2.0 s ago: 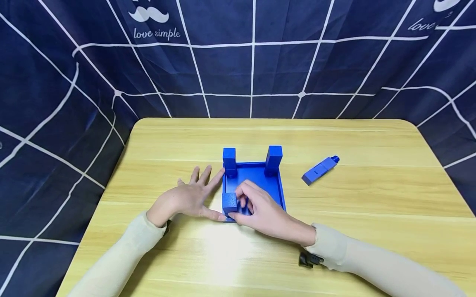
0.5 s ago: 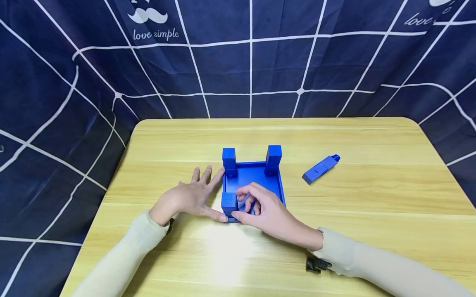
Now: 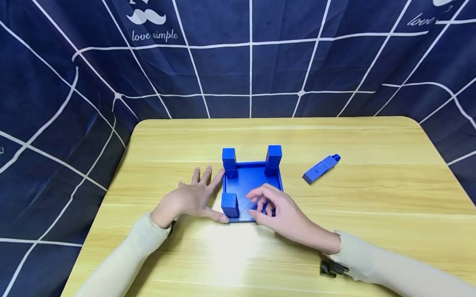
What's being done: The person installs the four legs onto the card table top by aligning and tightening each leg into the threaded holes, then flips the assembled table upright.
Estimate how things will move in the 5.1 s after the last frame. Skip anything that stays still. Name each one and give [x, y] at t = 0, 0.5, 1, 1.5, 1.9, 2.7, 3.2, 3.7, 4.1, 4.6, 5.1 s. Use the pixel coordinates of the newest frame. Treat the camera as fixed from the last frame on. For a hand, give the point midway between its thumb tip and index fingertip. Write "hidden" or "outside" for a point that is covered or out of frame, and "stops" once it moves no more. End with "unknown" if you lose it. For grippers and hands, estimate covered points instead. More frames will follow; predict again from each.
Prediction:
blue table leg: [321, 169] [321, 169] [321, 169] [321, 169] [318, 171] [321, 171] [315, 168] [313, 167] [310, 170] [304, 179] [297, 189]
right hand: [255, 207] [285, 199] [307, 191] [323, 177] [325, 174] [329, 172] [323, 171] [323, 168] [321, 174] [316, 185] [307, 192]

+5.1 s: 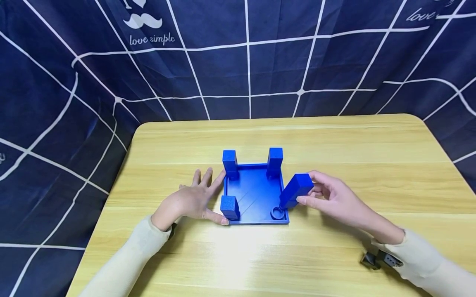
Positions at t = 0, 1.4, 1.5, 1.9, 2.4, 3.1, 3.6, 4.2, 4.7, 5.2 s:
blue table leg: [295, 191] [282, 206] stops
right hand: [307, 193] [292, 209] [292, 209] [288, 210] [287, 211] [282, 212] [287, 211] [285, 208] [285, 212] [289, 212]

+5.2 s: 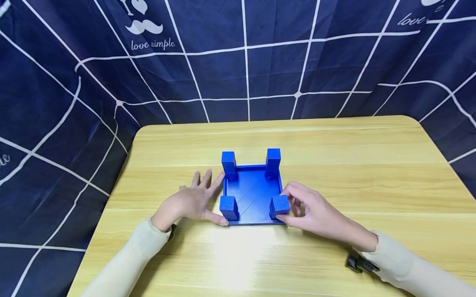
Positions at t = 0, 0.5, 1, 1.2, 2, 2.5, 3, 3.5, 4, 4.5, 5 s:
right hand: [287, 212] [282, 210] [289, 215] [288, 214] [281, 212] [288, 213] [287, 212] [288, 213] [296, 197] [291, 190] [290, 192]

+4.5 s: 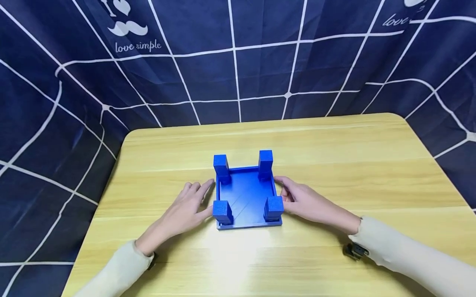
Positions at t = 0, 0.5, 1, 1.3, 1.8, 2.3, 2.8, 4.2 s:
blue square table top: [247, 197] [246, 197] [248, 200] [249, 197] [250, 186] [252, 173] [256, 163] [260, 172]
blue table leg: [273, 208] [273, 208] [278, 214] [279, 216] [282, 219] [279, 215] [276, 207] [283, 214]
blue table leg: [222, 212] [222, 212] [224, 215] [225, 216] [228, 222] [228, 215] [225, 220] [234, 217]
left hand: [222, 194] [228, 193] [229, 192] [227, 187] [228, 178] [228, 180] [227, 172] [229, 173]
right hand: [284, 190] [283, 192] [281, 199] [282, 195] [288, 190] [288, 181] [295, 173] [299, 171]

